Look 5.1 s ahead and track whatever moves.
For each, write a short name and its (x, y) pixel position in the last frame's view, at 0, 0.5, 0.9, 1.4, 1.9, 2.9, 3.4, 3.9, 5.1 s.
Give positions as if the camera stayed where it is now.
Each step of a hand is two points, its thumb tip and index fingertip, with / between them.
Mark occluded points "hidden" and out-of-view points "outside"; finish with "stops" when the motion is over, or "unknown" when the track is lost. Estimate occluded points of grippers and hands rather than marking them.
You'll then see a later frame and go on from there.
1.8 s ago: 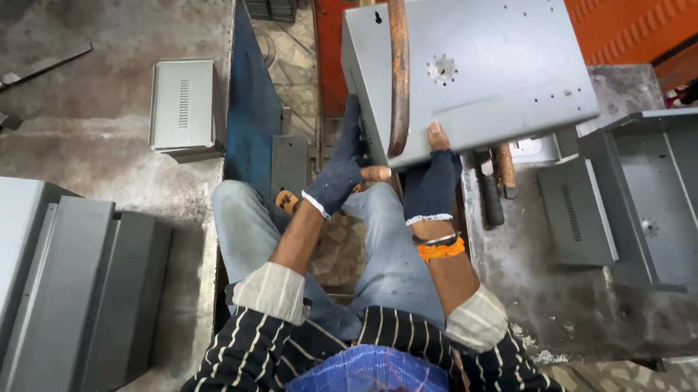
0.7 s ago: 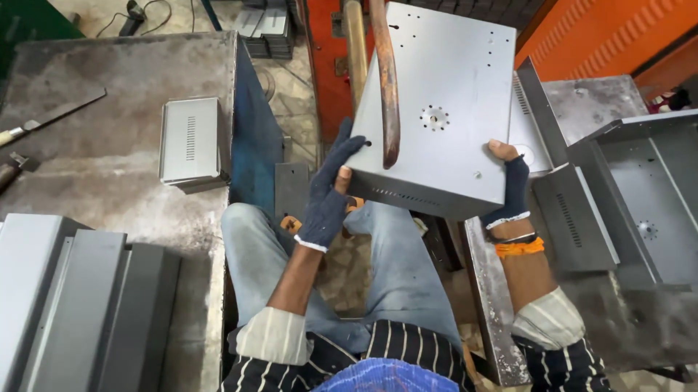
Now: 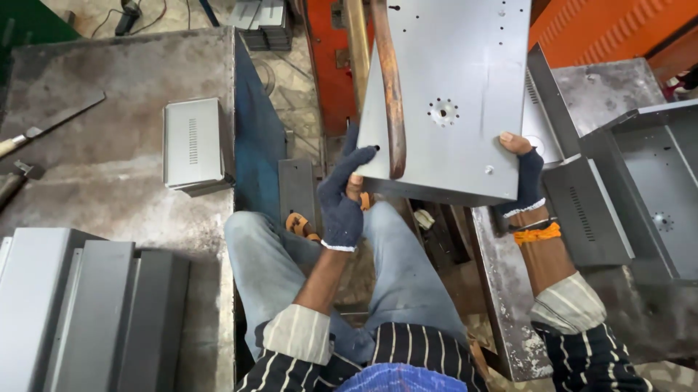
gray metal enclosure with vented end: (445, 103) (448, 94) (442, 86) (421, 88) (407, 98) (439, 127) (436, 161) (479, 139) (481, 131)
left hand: (360, 173)/(369, 152) (374, 175)/(377, 150) (381, 186)/(380, 159) (343, 179)/(337, 151) (324, 182)/(322, 156) (365, 169)/(329, 158) (382, 147)/(358, 114) (388, 188)/(368, 135) (387, 175)/(365, 126)
right hand: (506, 139)/(481, 130) (514, 116)/(492, 94) (513, 110)/(482, 98) (486, 126)/(466, 123) (467, 133)/(441, 125) (473, 166)/(457, 157) (409, 112)/(423, 122) (420, 115)/(447, 129) (419, 114)/(439, 127)

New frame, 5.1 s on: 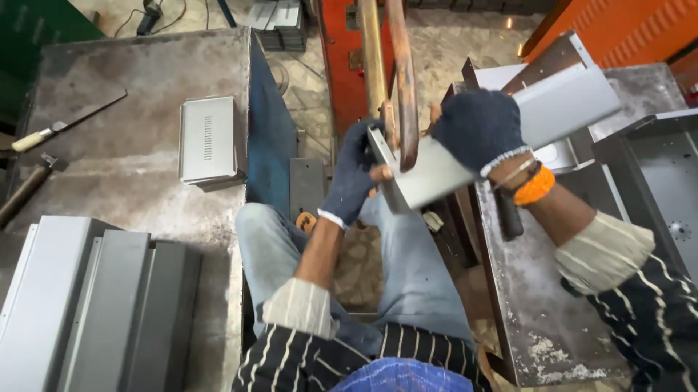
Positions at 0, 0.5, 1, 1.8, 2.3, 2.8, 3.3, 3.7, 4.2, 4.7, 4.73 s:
gray metal enclosure with vented end: (491, 131) (486, 124) (485, 136) (383, 235) (302, 139) (300, 131) (302, 130) (298, 136) stops
left hand: (395, 173)/(375, 124) (368, 133)/(375, 112) (340, 151)/(373, 135) (341, 190)/(327, 223) (369, 126)/(353, 130) (368, 119)/(352, 124) (368, 122)/(356, 122) (365, 126)/(349, 127) (367, 127)/(355, 128) stops
right hand: (429, 113)/(449, 127) (426, 108)/(445, 118) (428, 127)/(448, 131) (486, 194)/(475, 175) (401, 188)/(418, 127) (396, 181)/(416, 135) (401, 180)/(413, 138) (407, 183)/(414, 135) (403, 184)/(413, 138) stops

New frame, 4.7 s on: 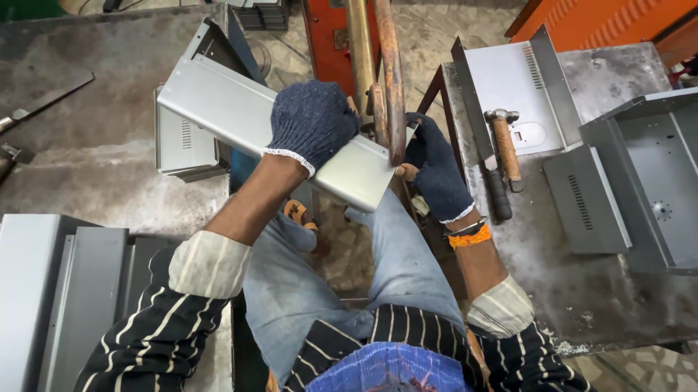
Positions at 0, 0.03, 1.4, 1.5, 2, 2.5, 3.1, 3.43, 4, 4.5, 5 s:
gray metal enclosure with vented end: (280, 127) (280, 127) (288, 108) (290, 111) (290, 110) (292, 122) (310, 215) (337, 224) (353, 234) (355, 231) (373, 250)
ball-peen hammer with light wooden handle: (505, 147) (505, 147) (505, 147) (505, 147) (505, 147) (505, 147) (508, 151) (510, 145) (485, 275) (509, 175) (530, 159)
left hand: (352, 117)/(339, 118) (353, 117)/(342, 117) (365, 88)/(350, 89) (365, 90)/(352, 91) (366, 90)/(354, 91) (360, 107)/(347, 107) (361, 165)/(342, 182) (369, 174)/(355, 188) (373, 170)/(363, 187) (374, 174)/(366, 191) (389, 187)/(376, 208)
right hand: (390, 174)/(402, 122) (389, 173)/(401, 121) (443, 107)/(407, 107) (444, 109)/(409, 108) (448, 114)/(413, 113) (440, 121)/(405, 122) (500, 148)/(514, 140) (498, 161)/(505, 160) (478, 258)/(469, 252) (491, 166)/(497, 172) (465, 221)/(449, 155)

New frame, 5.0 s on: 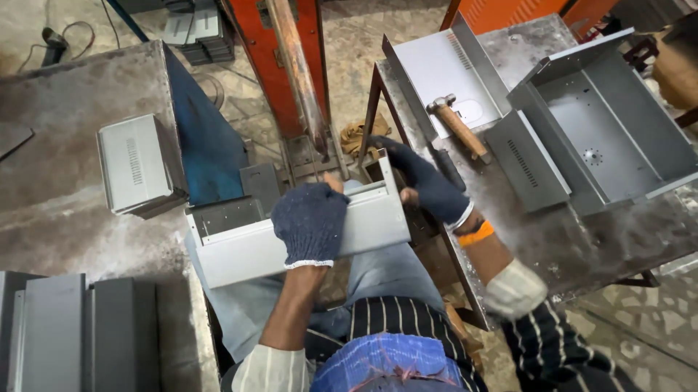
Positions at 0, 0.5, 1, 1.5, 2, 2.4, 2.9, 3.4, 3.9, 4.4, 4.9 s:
gray metal enclosure with vented end: (300, 226) (393, 248) (684, 97) (599, 132) stops
flat file with black handle: (429, 131) (429, 131) (429, 131) (429, 131) (435, 103) (328, 146) (353, 194) (354, 195) (353, 193) (349, 187) (362, 185)
left hand: (330, 175)/(325, 199) (444, 202)/(425, 227) (529, 254)/(544, 242) (465, 222)/(446, 239) (266, 143)/(269, 132) (298, 77)/(309, 62) (319, 104)/(340, 102) (317, 99)/(339, 97) (315, 95)/(335, 99) (308, 99)/(328, 91) (311, 124)/(310, 127)
right hand: (404, 192)/(383, 135) (490, 156)/(468, 183) (679, 65)/(672, 88) (469, 152)/(483, 135) (440, 170)/(437, 152) (354, 243)/(355, 215) (364, 237)/(353, 252) (361, 226)/(352, 249) (358, 220)/(346, 240) (364, 221)/(355, 237) (435, 260)/(427, 215)

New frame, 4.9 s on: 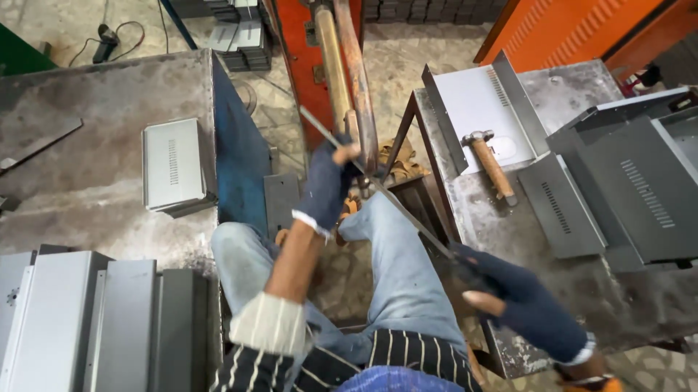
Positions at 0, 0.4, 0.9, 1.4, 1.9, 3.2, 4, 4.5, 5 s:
flat file with black handle: (398, 207) (347, 166) (354, 194) (441, 167) (412, 206) (420, 143) (434, 164) (425, 204) (393, 189)
left hand: (355, 142)/(353, 145) (270, 143)/(276, 151) (258, 207)/(269, 209) (331, 176)/(333, 185) (304, 177)/(314, 190) (332, 181)/(346, 174) (314, 195)/(322, 193) (327, 167)/(330, 160) (329, 111)/(338, 123)
right hand: (467, 291)/(461, 243) (443, 206)/(419, 170) (433, 205)/(400, 171) (549, 124)/(551, 132) (557, 202)/(559, 213) (517, 91)/(505, 84) (556, 89)/(563, 89) (623, 240)/(609, 245) (500, 264)/(495, 241)

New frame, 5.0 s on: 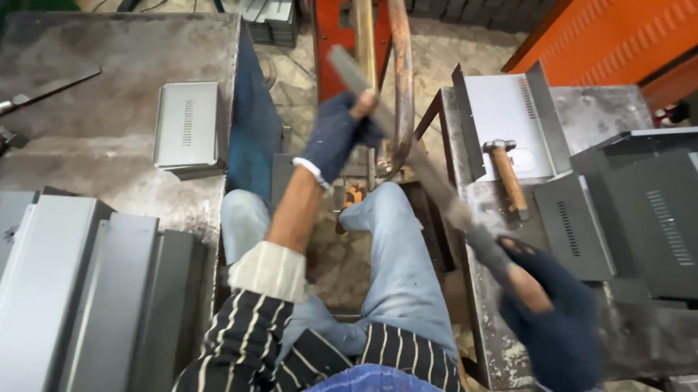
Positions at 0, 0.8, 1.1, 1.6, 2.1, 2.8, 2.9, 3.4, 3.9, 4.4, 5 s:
flat file with black handle: (431, 180) (380, 192) (393, 141) (505, 178) (482, 160) (465, 203) stops
gray folded sheet metal chassis: (46, 289) (46, 289) (46, 289) (46, 289) (46, 289) (37, 324) (30, 316) (103, 305) (304, 257) (510, 186) (432, 133)
left hand: (366, 95)/(370, 109) (352, 107)/(370, 103) (367, 73)/(386, 69) (347, 113)/(355, 116) (395, 210)/(397, 220) (127, 261)/(12, 261) (112, 261)/(26, 266) (233, 236)/(237, 195) (299, 181)/(282, 152) (446, 215)/(438, 223) (239, 125)/(229, 116)
right hand: (512, 276)/(510, 253) (399, 314)/(412, 253) (411, 260)/(434, 216) (494, 249)/(511, 225) (480, 199)/(489, 180) (287, 261)/(285, 241) (281, 262)/(276, 242) (242, 223)/(213, 170) (351, 184)/(497, 136) (452, 218)/(443, 207) (403, 212)/(409, 195)

